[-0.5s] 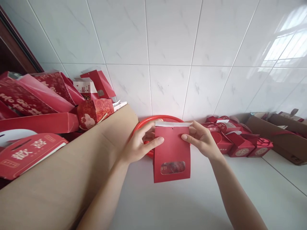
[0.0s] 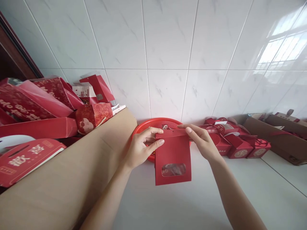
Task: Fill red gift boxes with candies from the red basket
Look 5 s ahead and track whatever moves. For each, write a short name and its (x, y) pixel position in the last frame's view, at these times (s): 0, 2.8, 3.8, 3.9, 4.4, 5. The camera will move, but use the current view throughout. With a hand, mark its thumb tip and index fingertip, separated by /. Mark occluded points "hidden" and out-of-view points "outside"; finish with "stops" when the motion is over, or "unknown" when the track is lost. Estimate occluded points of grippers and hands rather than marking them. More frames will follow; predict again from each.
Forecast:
red gift box with window: (173, 157) (276, 159) stops
red floral gift box with white characters: hidden hidden hidden (142, 104) (192, 187) (179, 185)
right hand: (185, 129)/(176, 128) (216, 168)/(213, 163) (210, 167)/(208, 165) (210, 168)/(207, 165) (201, 199)/(191, 169) (185, 193)/(183, 173)

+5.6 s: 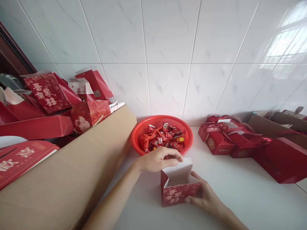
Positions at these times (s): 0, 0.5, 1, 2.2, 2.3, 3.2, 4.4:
red plastic bag: (146, 141) (149, 137) (151, 132) (154, 128) (153, 128) (156, 129) (157, 121)
left hand: (178, 162)/(184, 164) (145, 136)/(150, 132) (146, 125)/(148, 127) (138, 118)/(141, 120) (136, 118)/(139, 121) (134, 120)/(133, 121) (137, 96)/(137, 98)
right hand: (185, 198)/(183, 174) (188, 203)/(184, 172) (188, 201)/(183, 172) (176, 120)/(177, 124) (175, 120)/(177, 125) (180, 119)/(179, 123) (176, 103)/(182, 114)

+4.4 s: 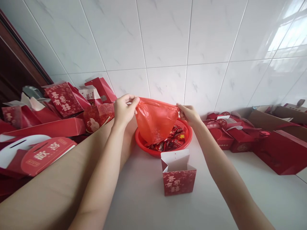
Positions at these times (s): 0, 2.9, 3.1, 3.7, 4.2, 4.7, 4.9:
right hand: (174, 102)/(180, 112) (192, 129)/(192, 132) (181, 132)/(181, 134) (178, 136)/(178, 138) (177, 136)/(177, 138) (172, 128)/(172, 127) (170, 128)/(171, 129)

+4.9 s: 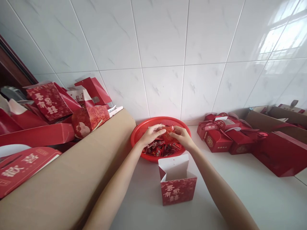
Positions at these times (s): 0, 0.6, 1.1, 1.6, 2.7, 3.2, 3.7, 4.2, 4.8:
bunch of red wrapped candies: (168, 132) (173, 128) (174, 127) (172, 129) (175, 126) stops
left hand: (167, 131)/(167, 129) (159, 139)/(161, 135) (156, 133)/(157, 135) (164, 125)/(164, 125) (156, 141)/(157, 138) (155, 135)/(158, 133) (160, 137)/(162, 135) (159, 134)/(162, 130) (164, 136)/(165, 134)
right hand: (168, 132)/(169, 132) (171, 127)/(171, 129) (173, 127)/(173, 127) (173, 124)/(173, 128) (172, 127)/(174, 126) stops

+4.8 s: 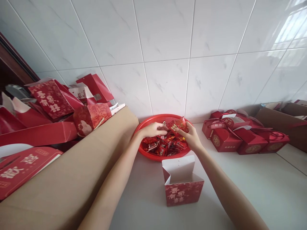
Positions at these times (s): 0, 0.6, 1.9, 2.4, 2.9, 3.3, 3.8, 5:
bunch of red wrapped candies: (179, 126) (179, 126) (185, 123) stops
left hand: (168, 134)/(168, 132) (162, 143)/(161, 140) (160, 126)/(160, 126) (161, 140)/(166, 137) unknown
right hand: (176, 127)/(179, 126) (175, 127)/(179, 127) (181, 123)/(184, 123) stops

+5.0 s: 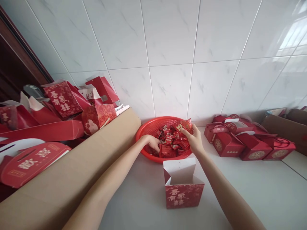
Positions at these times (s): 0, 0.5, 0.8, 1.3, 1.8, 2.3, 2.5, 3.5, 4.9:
left hand: (158, 158)/(160, 155) (158, 151)/(160, 148) (160, 140)/(160, 136) (159, 135)/(158, 127) (156, 135)/(159, 128) (157, 135)/(161, 132) (160, 139)/(161, 136) (163, 135)/(159, 135) (170, 129)/(168, 130)

